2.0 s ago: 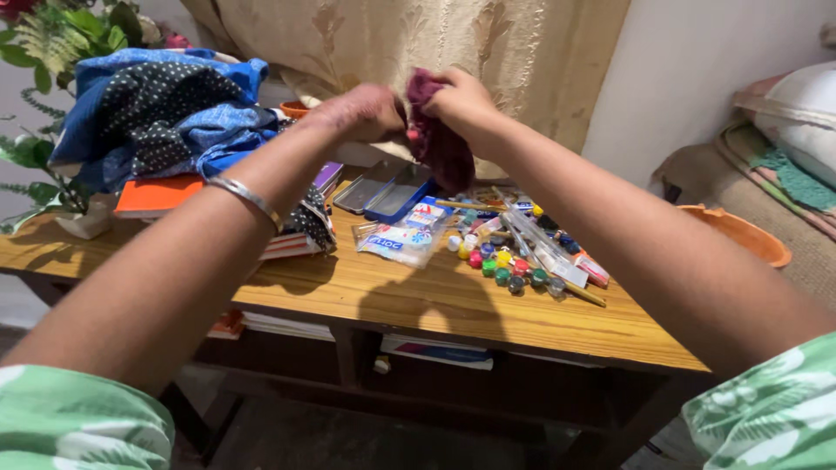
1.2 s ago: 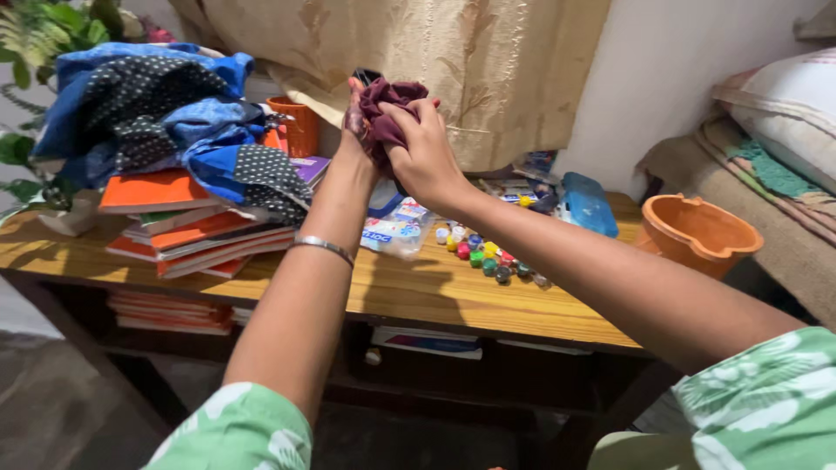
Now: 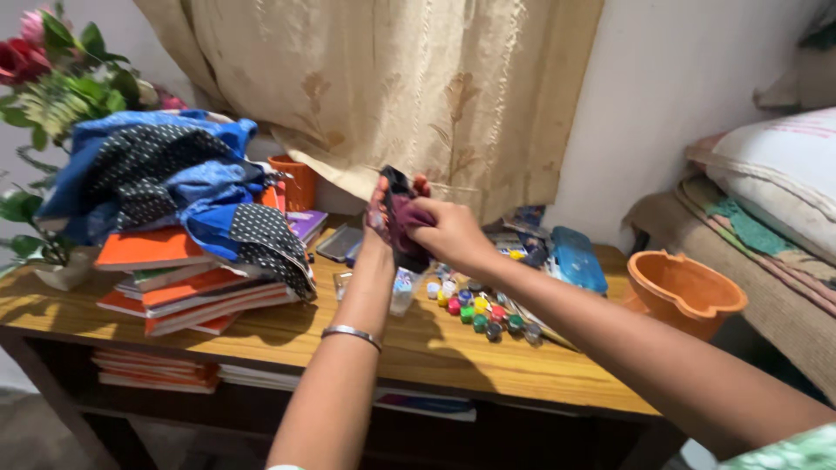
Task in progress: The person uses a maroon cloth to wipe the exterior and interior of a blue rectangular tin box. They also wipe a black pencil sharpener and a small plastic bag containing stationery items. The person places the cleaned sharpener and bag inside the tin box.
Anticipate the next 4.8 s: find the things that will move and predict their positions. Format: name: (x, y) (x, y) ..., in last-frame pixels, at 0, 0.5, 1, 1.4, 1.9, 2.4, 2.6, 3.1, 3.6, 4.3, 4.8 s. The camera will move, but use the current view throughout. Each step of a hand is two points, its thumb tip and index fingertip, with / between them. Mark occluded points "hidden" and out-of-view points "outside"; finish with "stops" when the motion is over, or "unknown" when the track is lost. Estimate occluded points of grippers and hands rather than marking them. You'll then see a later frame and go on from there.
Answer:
maroon cloth: (410, 225) (406, 267) (441, 245) (429, 231) (456, 261) (423, 264) (450, 287) (493, 187) (493, 204) (470, 222) (489, 232)
black plastic tray insert: (398, 215) (397, 212) (415, 202) (404, 193) (408, 187) (402, 197) (404, 191) (417, 228) (432, 239) (438, 234) (437, 249)
left hand: (382, 175)/(419, 178) (376, 177)/(407, 172) (401, 190)/(456, 201) (397, 186)/(444, 191) (401, 187)/(424, 194) (397, 195)/(414, 203) (397, 189)/(414, 196) (392, 213)/(432, 224) (412, 221)/(437, 252) (438, 213)/(443, 240) (438, 226)/(440, 259)
right hand: (414, 227)/(405, 214) (413, 290)/(402, 239) (444, 255)/(429, 231) (442, 246)/(429, 229) (430, 220)/(432, 227) (440, 263)/(427, 250) (425, 251)/(427, 258) (510, 129)/(490, 144) (502, 201)/(483, 167) (480, 227)/(466, 201) (501, 236)/(473, 214)

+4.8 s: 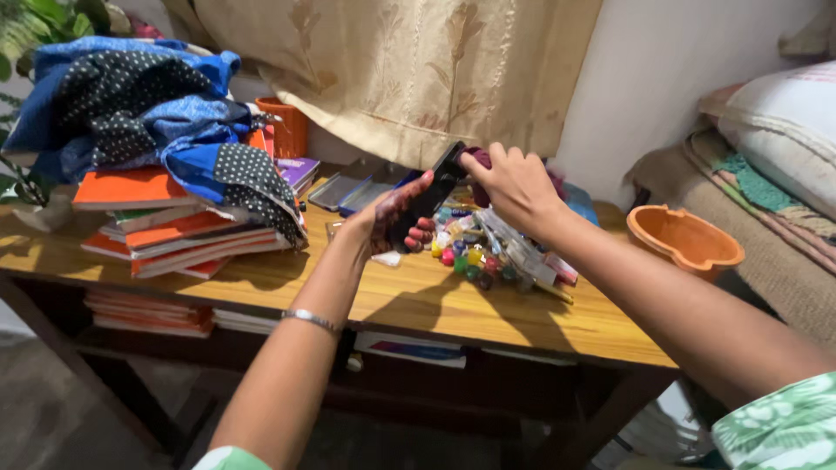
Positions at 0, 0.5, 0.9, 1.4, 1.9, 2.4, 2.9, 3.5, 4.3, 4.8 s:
maroon cloth: (483, 179) (510, 189) (486, 201) (502, 161) (459, 169) (454, 180) (447, 186) (431, 221) (461, 213) (423, 168)
black plastic tray insert: (428, 196) (426, 177) (448, 179) (472, 177) (456, 149) (460, 143) (453, 138) (390, 168) (433, 165) (400, 165)
left hand: (430, 171)/(431, 206) (419, 185)/(415, 200) (445, 212)/(428, 196) (475, 210)/(455, 189) (450, 185)/(433, 172) (461, 183)/(442, 165) (459, 179)/(438, 156) (376, 140)/(414, 147) (441, 155)/(448, 151) (410, 165)/(389, 148)
right hand: (495, 183)/(467, 159) (507, 151)/(490, 143) (471, 165)/(471, 151) (502, 149)/(492, 138) (460, 161)/(454, 142) (457, 162)/(446, 149) (459, 178)/(441, 158) (411, 192)/(404, 175) (458, 176)/(442, 157) (404, 140)/(416, 109)

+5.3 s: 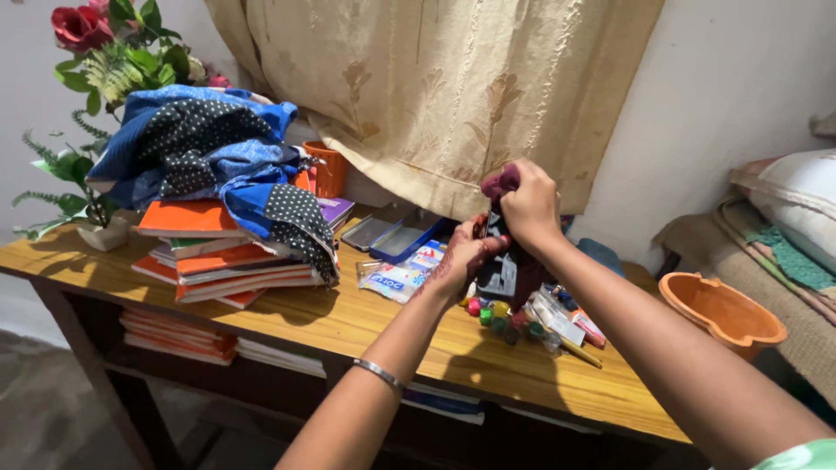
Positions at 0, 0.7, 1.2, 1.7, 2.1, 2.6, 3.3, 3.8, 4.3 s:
maroon cloth: (512, 222) (483, 249) (540, 212) (483, 210) (491, 215) (461, 200) (501, 221) (509, 282) (519, 252)
black plastic tray insert: (498, 255) (424, 232) (412, 308) stops
blue hinged tin box: (391, 234) (391, 234) (391, 234) (391, 234) (394, 211) (408, 194) (432, 204) (428, 203) (409, 203)
left hand: (506, 237)/(508, 220) (429, 230)/(417, 214) (422, 309)/(414, 288) (383, 233)/(368, 230) (371, 216)/(356, 215) (383, 180)/(393, 174) (403, 200)/(410, 191) (409, 194)/(419, 173) (401, 193)/(392, 170)
right hand: (513, 187)/(507, 166) (469, 210)/(467, 195) (558, 144)/(559, 171) (507, 143)/(501, 160) (520, 149)/(512, 163) (450, 188)/(451, 171) (447, 241)/(432, 214) (482, 243)/(473, 245) (493, 238)/(484, 230)

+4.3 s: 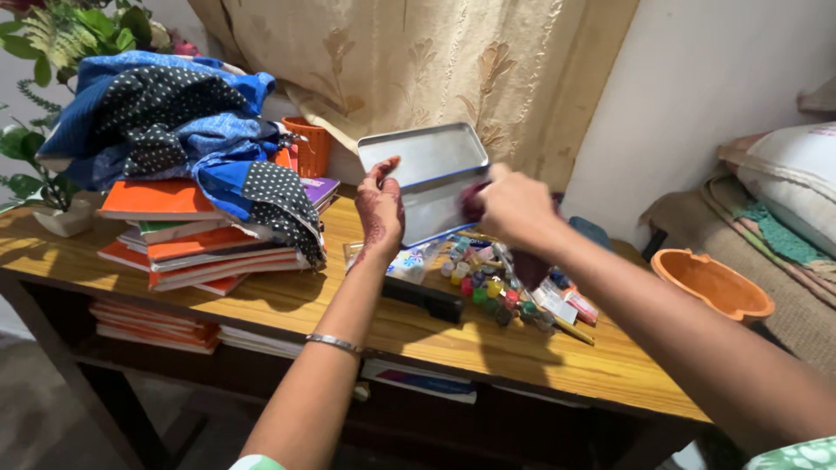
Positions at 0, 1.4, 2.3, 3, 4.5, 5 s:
maroon cloth: (516, 235) (505, 193) (546, 220) (506, 231) (407, 189) (478, 160)
blue hinged tin box: (426, 181) (475, 203) (523, 206) (542, 182) (487, 157) (467, 126)
left hand: (392, 174)/(382, 149) (396, 179)/(392, 160) (436, 173)/(428, 137) (427, 172)/(414, 129) (460, 214)/(469, 220) (458, 211)/(449, 215)
right hand: (490, 221)/(480, 212) (542, 211)/(502, 203) (530, 208)/(517, 193) (476, 194)/(449, 194) (431, 239)/(417, 205) (479, 198)/(484, 160)

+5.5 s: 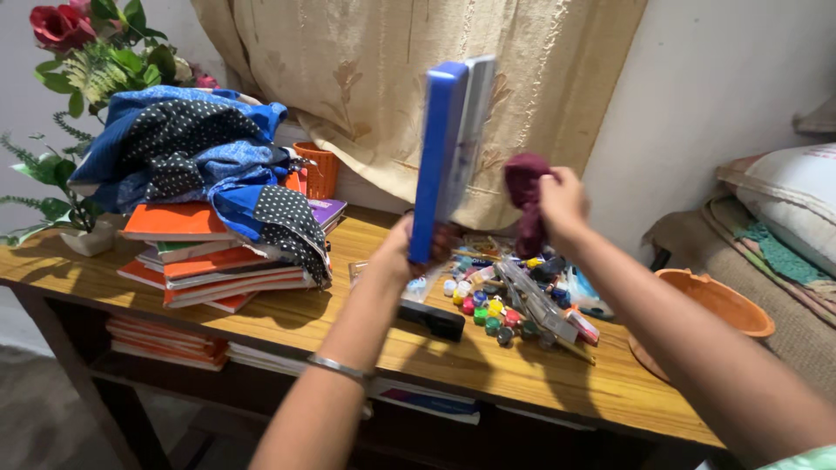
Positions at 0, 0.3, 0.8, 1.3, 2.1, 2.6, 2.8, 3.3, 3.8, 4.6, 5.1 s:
maroon cloth: (526, 196) (571, 225) (539, 257) (514, 241) (501, 247) (510, 226) (516, 258) (522, 308) (501, 266) (520, 363) (507, 382)
black plastic tray insert: (418, 317) (418, 317) (418, 317) (418, 317) (418, 317) (418, 317) (418, 317) (418, 317) (418, 317) (378, 191) (384, 197)
blue hinged tin box: (451, 154) (455, 218) (458, 210) (438, 203) (442, 176) (441, 174) (437, 214) (432, 267) (431, 205) (432, 294) (425, 306)
left hand: (441, 209)/(441, 220) (437, 205)/(384, 176) (431, 197)/(382, 177) (395, 200)/(394, 214) (384, 170)/(380, 176) (393, 186)/(391, 188) (390, 233)/(395, 227) (379, 292)/(381, 291) (374, 216)/(386, 226) (367, 191)/(357, 189) (381, 196)/(377, 204)
right hand: (548, 176)/(551, 171) (580, 180)/(555, 195) (506, 189)/(501, 206) (476, 184)/(476, 199) (489, 173)/(480, 186) (481, 159)/(476, 179) (482, 189)/(479, 205) (483, 249)/(479, 269) (479, 194)/(483, 207) (484, 290)/(488, 307) (468, 301)/(496, 322)

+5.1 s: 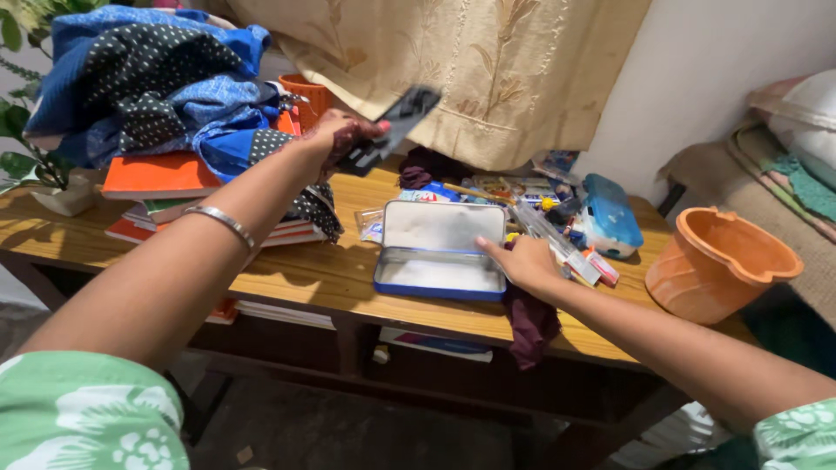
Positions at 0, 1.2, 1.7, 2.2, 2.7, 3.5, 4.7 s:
maroon cloth: (529, 322) (478, 131) (515, 135) (539, 104) (611, 240) (592, 263) (592, 263)
black plastic tray insert: (389, 131) (464, 96) (491, 10) (488, 101) (415, 268) (441, 297) (449, 302)
blue hinged tin box: (441, 252) (445, 280) stops
left hand: (381, 128)/(376, 138) (459, 81)/(459, 65) (481, 8)/(475, 7) (502, 87)/(493, 73) (408, 260)/(413, 247) (414, 274)/(418, 258) (427, 187)/(426, 182)
right hand: (483, 240)/(511, 259) (482, 43)/(483, 48) (498, 70)/(502, 57) (539, 48)/(534, 34) (585, 211)/(581, 201) (480, 315)/(482, 300) (465, 244)/(472, 245)

